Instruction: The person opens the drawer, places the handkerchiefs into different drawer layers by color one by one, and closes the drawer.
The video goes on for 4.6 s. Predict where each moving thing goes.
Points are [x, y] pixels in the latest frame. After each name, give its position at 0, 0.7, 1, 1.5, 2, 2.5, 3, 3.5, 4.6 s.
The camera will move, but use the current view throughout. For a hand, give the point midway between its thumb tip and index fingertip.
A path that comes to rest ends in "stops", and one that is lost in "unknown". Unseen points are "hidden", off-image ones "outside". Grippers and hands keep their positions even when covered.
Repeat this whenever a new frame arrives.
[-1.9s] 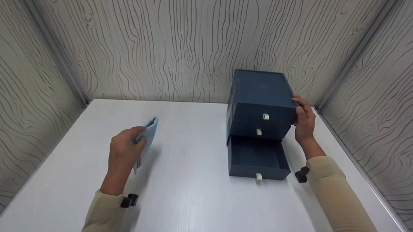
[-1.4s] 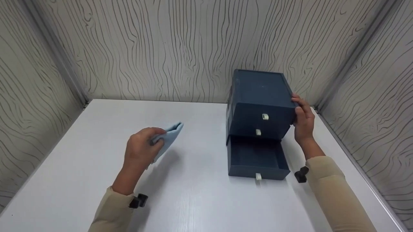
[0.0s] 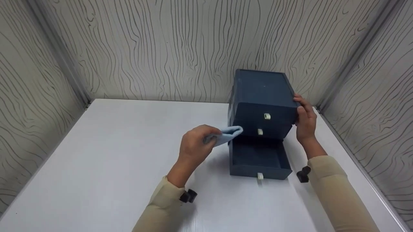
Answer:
light blue folded handkerchief: [225, 135] [244, 135] [259, 138] [266, 148] [270, 162] [272, 165] [269, 165] [268, 163] [264, 154]
left hand: [222, 141] [241, 140] [255, 143] [265, 156] [272, 165] [272, 171] [267, 170] [265, 168] [261, 160]

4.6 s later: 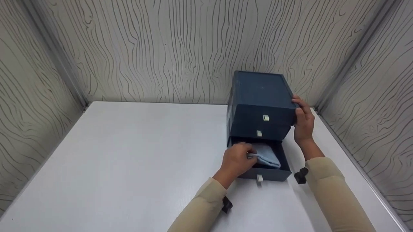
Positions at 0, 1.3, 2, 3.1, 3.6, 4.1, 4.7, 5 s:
light blue folded handkerchief: [263, 155] [256, 154] [256, 154] [256, 154] [253, 151] [252, 149] [251, 144] hidden
dark blue drawer with white pull tab: [259, 160] [259, 160] [259, 160] [259, 161] [258, 159] [258, 156] [257, 150] [256, 149]
left hand: [260, 161] [261, 157] [273, 177] [267, 188] [264, 181] [264, 175] [263, 166] [262, 164]

